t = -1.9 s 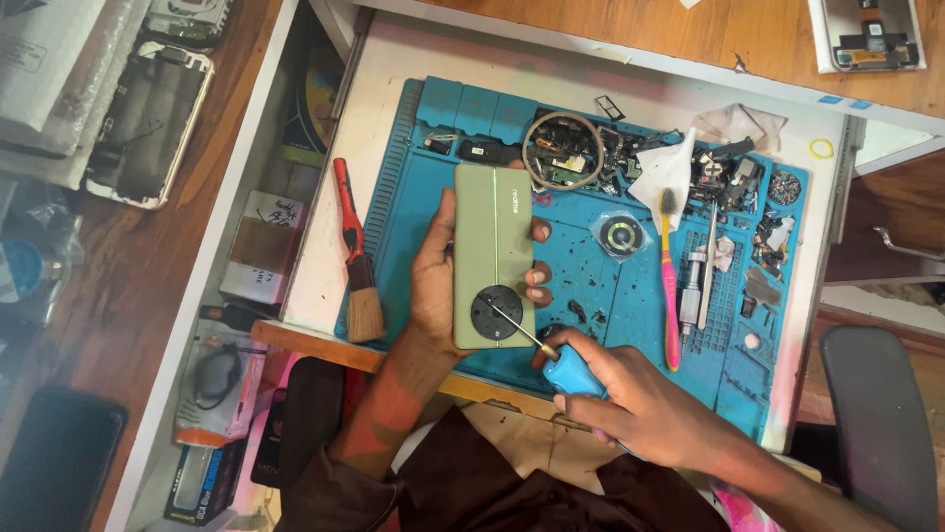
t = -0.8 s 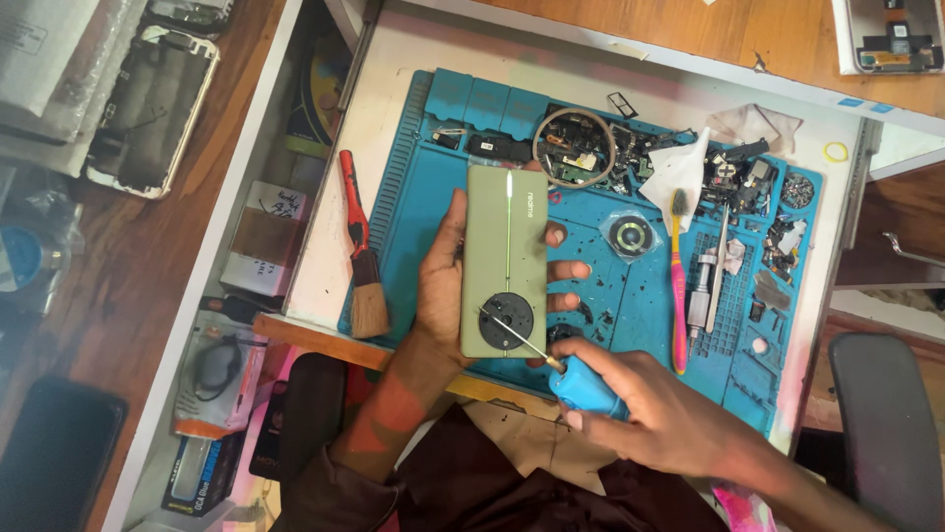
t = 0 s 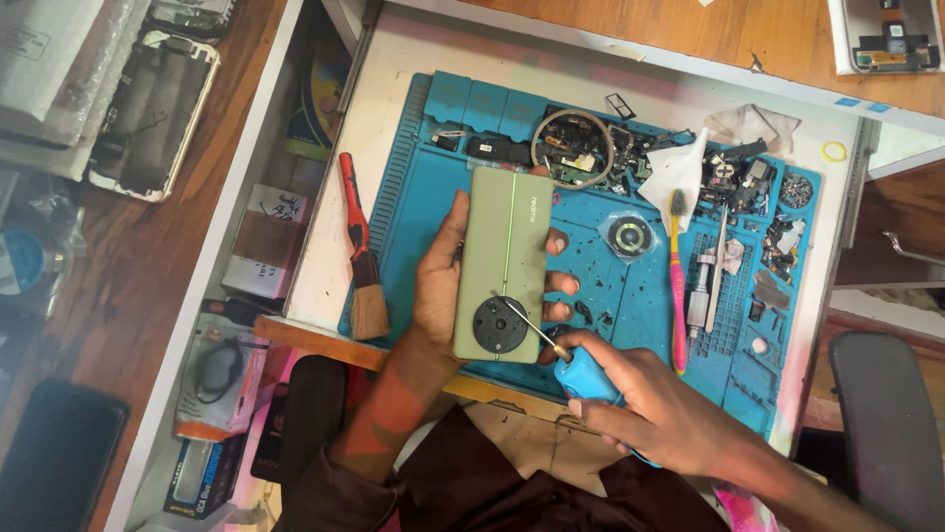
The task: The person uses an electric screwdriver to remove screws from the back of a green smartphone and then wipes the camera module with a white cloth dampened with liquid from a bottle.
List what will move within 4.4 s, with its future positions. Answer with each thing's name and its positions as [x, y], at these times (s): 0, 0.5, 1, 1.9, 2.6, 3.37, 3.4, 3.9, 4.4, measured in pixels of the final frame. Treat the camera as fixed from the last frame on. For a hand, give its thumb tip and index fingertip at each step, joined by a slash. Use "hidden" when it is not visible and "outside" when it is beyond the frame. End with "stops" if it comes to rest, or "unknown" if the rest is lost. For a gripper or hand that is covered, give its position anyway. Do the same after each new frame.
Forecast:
green smartphone: [503, 265] [504, 266] [509, 276] [504, 271] [516, 297] stops
blue electric screwdriver: [591, 384] [597, 382] [590, 384] [588, 376] [711, 315] [587, 393] stops
left hand: [458, 197]/[542, 176] [461, 192]/[548, 183] [473, 198]/[564, 189] [465, 200]/[551, 190] [509, 251]/[562, 198] [517, 227]/[578, 196] stops
right hand: [574, 406]/[544, 355] [586, 412]/[551, 352] [584, 415]/[562, 346] [579, 406]/[548, 349] [677, 303]/[689, 261] [563, 419]/[537, 381] [560, 417]/[537, 381] [559, 412]/[537, 380] [556, 409]/[536, 378]

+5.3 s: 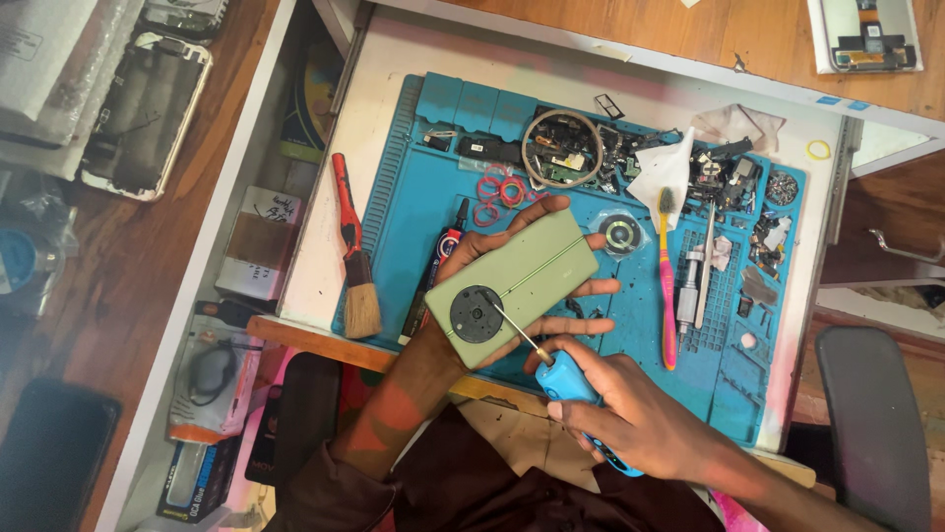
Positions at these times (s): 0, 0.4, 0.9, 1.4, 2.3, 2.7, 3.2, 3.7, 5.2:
green smartphone: [512, 287] [509, 287] [519, 295] [516, 292] [487, 267] [468, 255] [461, 254] [455, 259] [453, 261]
blue electric screwdriver: [573, 390] [571, 391] [572, 388] [577, 388] [573, 415] [574, 415] [570, 413] [562, 418] [561, 412]
left hand: [506, 233]/[564, 200] [500, 232]/[555, 198] [515, 245]/[574, 208] [512, 239]/[567, 204] [472, 242]/[439, 149] [456, 238]/[431, 137] [423, 215]/[472, 162] [415, 229]/[456, 193] [416, 237]/[460, 213]
right hand: [550, 406]/[528, 371] [549, 405]/[528, 373] [552, 405]/[528, 360] [551, 405]/[532, 362] [544, 424]/[516, 380] [546, 426]/[523, 396] [545, 427]/[521, 397] [536, 426]/[517, 399] [539, 423]/[516, 392]

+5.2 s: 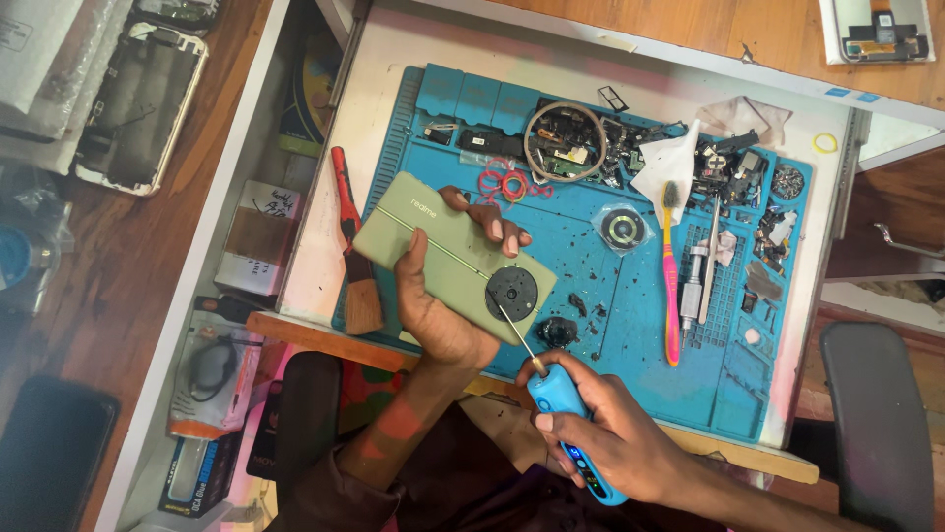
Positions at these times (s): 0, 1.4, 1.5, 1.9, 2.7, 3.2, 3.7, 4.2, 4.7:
green smartphone: [455, 257] [459, 259] [459, 259] [464, 252] [478, 248] [526, 277] [504, 273] [383, 236] [538, 292]
blue electric screwdriver: [564, 409] [569, 407] [569, 407] [581, 395] [608, 380] [617, 366] [602, 365] [607, 375] [685, 341]
left hand: [416, 233]/[461, 208] [418, 232]/[465, 207] [418, 230]/[465, 206] [420, 207]/[490, 194] [445, 200]/[510, 171] [556, 282]/[569, 251] [526, 273]/[542, 255] [396, 223]/[404, 193] [597, 344]/[596, 342]
right hand: [541, 420]/[518, 389] [544, 415]/[523, 387] [544, 417]/[523, 386] [557, 406]/[537, 369] [579, 388]/[557, 345] [606, 346]/[574, 323] [582, 357]/[561, 330] [588, 362]/[562, 337] [628, 350]/[656, 318]

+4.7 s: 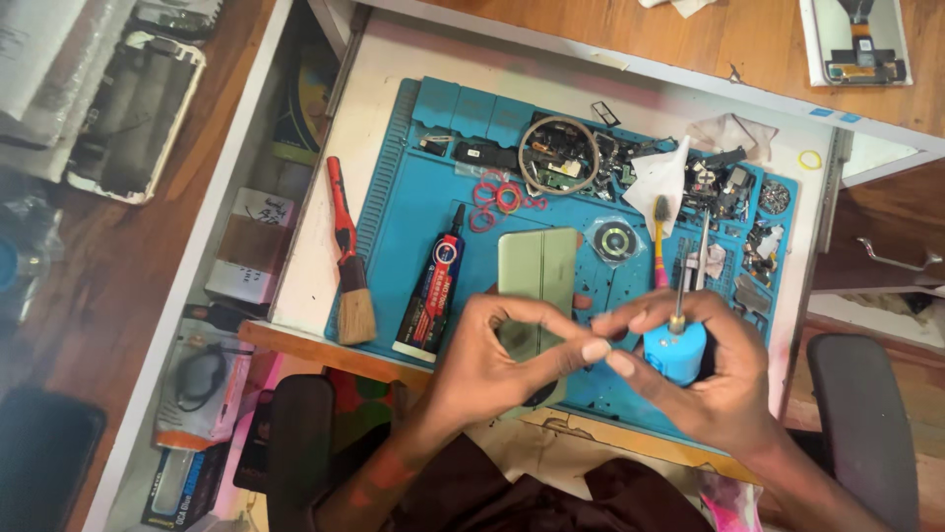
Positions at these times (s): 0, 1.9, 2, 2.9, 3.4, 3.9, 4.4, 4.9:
green smartphone: [534, 303] [501, 270] [487, 259] [519, 285] [516, 283] stops
blue electric screwdriver: [675, 352] hidden [817, 299] [581, 405] [582, 398] [581, 395] [582, 394] [587, 385]
left hand: [591, 353]/[590, 352] [451, 215]/[500, 177] [452, 212]/[509, 183] [505, 235]/[581, 251] [498, 239]/[577, 249] [499, 239]/[575, 248] [498, 243]/[578, 249] [493, 239]/[570, 243]

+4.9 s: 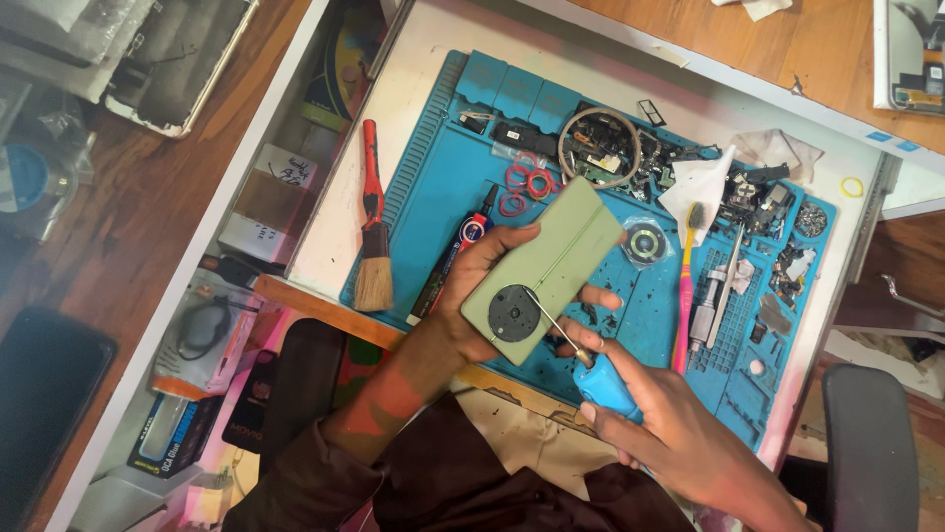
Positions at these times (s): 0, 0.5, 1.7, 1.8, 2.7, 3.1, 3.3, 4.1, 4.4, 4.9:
green smartphone: [542, 270] [551, 277] [492, 235] [483, 240] [486, 253] [481, 255] [479, 256] [469, 259] [465, 258] [503, 257]
blue electric screwdriver: [605, 387] [623, 364] [606, 408] [592, 419] [585, 410] [591, 405] [593, 407] [598, 408] [600, 412] [617, 392]
left hand: [529, 224]/[611, 238] [543, 233]/[603, 233] [467, 252]/[502, 129] [477, 266]/[490, 127] [495, 254]/[503, 181] [490, 259]/[496, 188] [492, 262]/[494, 193] [489, 273]/[481, 202] [487, 275]/[478, 203] [496, 222]/[548, 190]
right hand: [584, 414]/[573, 332] [608, 398]/[616, 317] [579, 423]/[557, 362] [562, 431]/[542, 373] [559, 418]/[549, 369] [565, 412]/[555, 362] [567, 412]/[555, 366] [569, 405]/[554, 371] [571, 410]/[559, 373] [587, 409]/[584, 358]

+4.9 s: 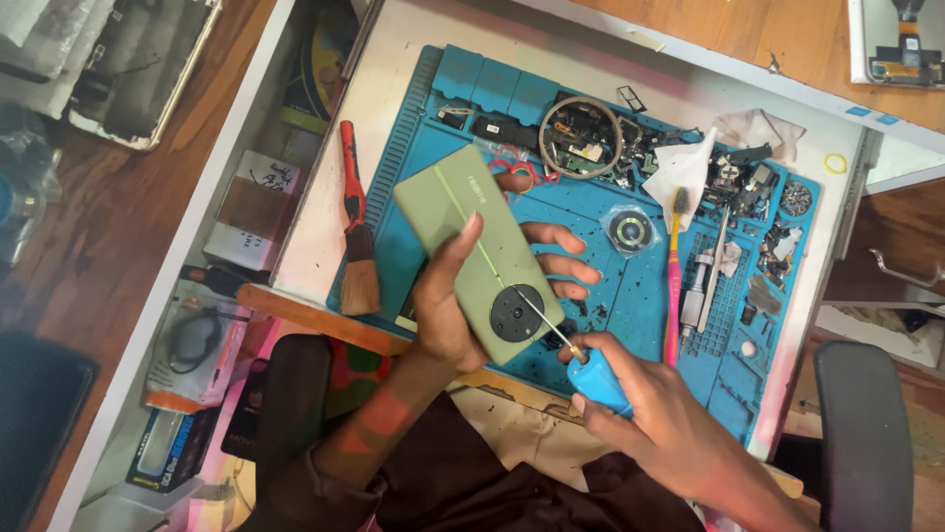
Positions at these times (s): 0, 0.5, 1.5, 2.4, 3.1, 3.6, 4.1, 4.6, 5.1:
green smartphone: [478, 253] [495, 261] [500, 266] [509, 268] [496, 261] [502, 268] [474, 248] [691, 241] [775, 231]
blue electric screwdriver: [601, 383] [593, 398] [624, 399] [603, 391] [608, 380] [602, 378] [768, 354] [898, 408] [878, 442]
left hand: [468, 218]/[521, 183] [476, 205]/[551, 191] [491, 208]/[560, 219] [494, 204]/[572, 218] [474, 203]/[543, 203] [449, 196]/[555, 210] [405, 183]/[517, 176] [556, 133]/[728, 65] [678, 96]/[652, 3]
right hand: [572, 401]/[568, 350] [582, 433]/[559, 364] [614, 434]/[585, 363] [591, 422]/[575, 342] [580, 405]/[578, 336] [585, 406]/[579, 333] [738, 323]/[749, 303] [890, 371]/[913, 335] [939, 391]/[895, 346]

